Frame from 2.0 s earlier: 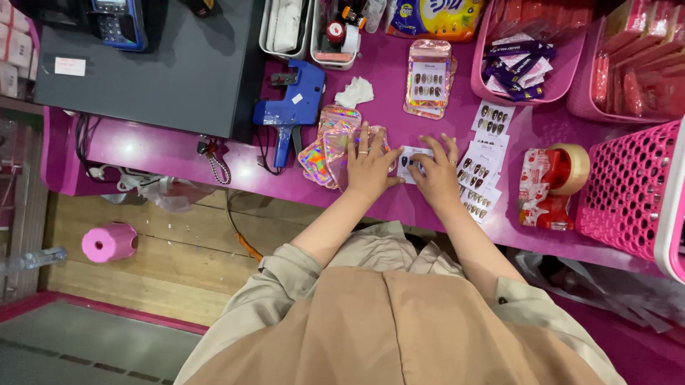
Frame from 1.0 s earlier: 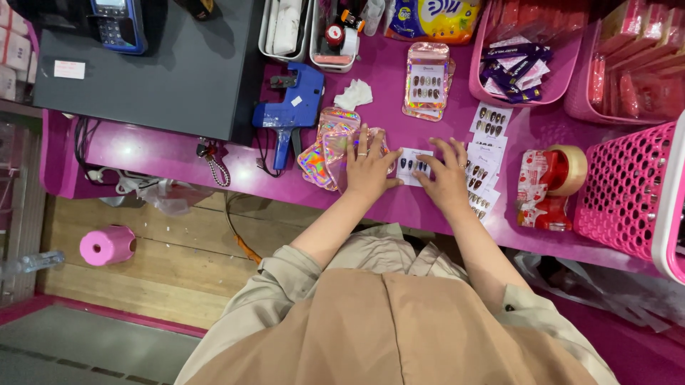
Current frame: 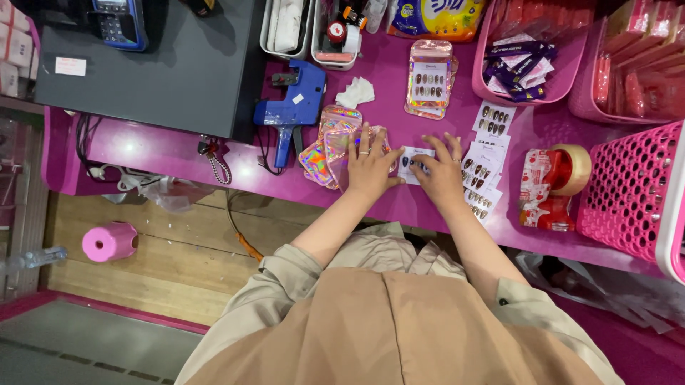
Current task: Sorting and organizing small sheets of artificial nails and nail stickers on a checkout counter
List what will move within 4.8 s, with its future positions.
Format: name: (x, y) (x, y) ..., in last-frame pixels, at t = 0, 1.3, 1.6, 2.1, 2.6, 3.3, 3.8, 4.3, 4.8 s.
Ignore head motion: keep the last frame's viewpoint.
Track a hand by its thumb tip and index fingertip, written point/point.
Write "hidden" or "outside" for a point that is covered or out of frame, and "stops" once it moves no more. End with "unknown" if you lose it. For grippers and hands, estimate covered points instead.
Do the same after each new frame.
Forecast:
right hand: (412, 166)/(415, 159) (406, 165)/(408, 157) (406, 165)/(407, 156) (406, 165)/(408, 157) (406, 166)/(408, 155) (430, 167)/(428, 159) (407, 163)/(410, 152) stops

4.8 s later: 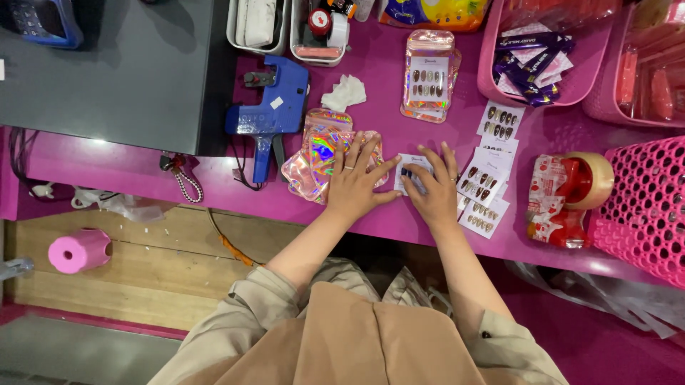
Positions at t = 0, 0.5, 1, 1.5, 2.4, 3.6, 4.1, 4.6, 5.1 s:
right hand: (404, 174)/(406, 163) (404, 173)/(406, 165) (409, 174)/(412, 162) (411, 174)/(412, 167) (411, 174)/(412, 167) (417, 177)/(419, 169) (417, 176)/(418, 170) (418, 176)/(419, 168) (425, 176)/(425, 165)

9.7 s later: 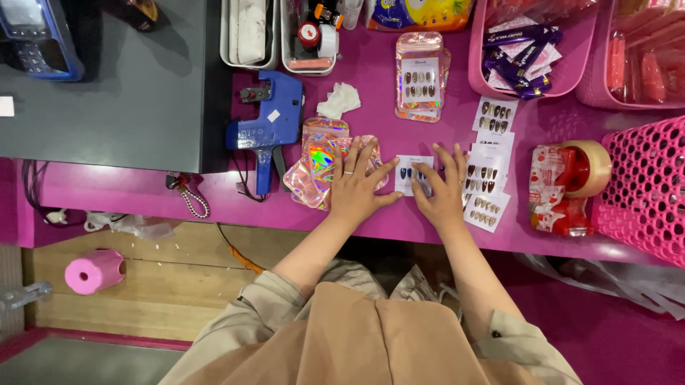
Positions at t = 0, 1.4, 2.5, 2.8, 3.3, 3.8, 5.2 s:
right hand: (414, 176)/(415, 164) (411, 176)/(412, 170) (411, 179)/(411, 170) (429, 179)/(427, 171) (455, 173)/(456, 166) (447, 169)/(446, 165) (462, 171)/(461, 161)

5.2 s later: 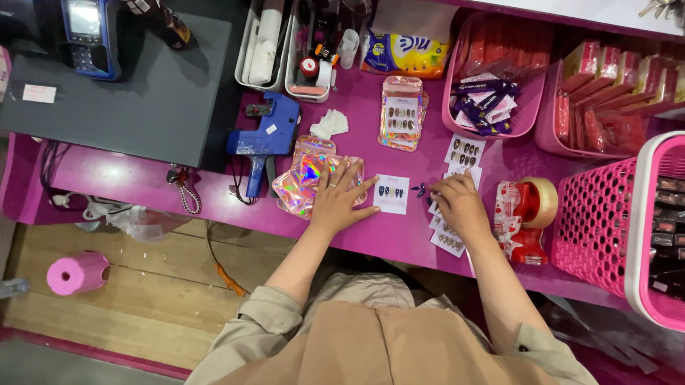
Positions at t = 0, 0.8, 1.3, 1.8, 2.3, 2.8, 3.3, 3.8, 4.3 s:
dark blue artificial nail: (428, 200) (428, 200) (428, 200) (428, 199) (422, 196) (415, 193) (416, 195) (402, 202) (400, 202)
right hand: (431, 197)/(430, 187) (421, 207)/(425, 187) (433, 221)/(436, 191) (431, 207)/(432, 190) (428, 201)/(429, 193) (416, 197)/(413, 192) (413, 200)/(416, 190) (400, 207)/(404, 194) (397, 209)/(401, 195)

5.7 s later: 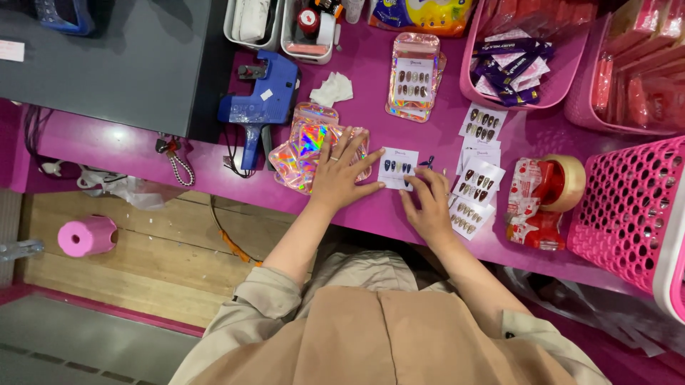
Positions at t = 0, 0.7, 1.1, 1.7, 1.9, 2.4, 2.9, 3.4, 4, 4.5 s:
small dark artificial nail: hidden hidden hidden hidden hidden (429, 170) (429, 170) (429, 170) (429, 169) (400, 178)
right hand: (402, 188)/(406, 176) (407, 185)/(408, 174) (406, 183)/(409, 175) (406, 183)/(409, 175) (406, 183)/(412, 172) (452, 174)/(453, 165) (443, 175)/(447, 171) (439, 170)/(440, 167) (431, 172)/(434, 163) (397, 184)/(399, 172)

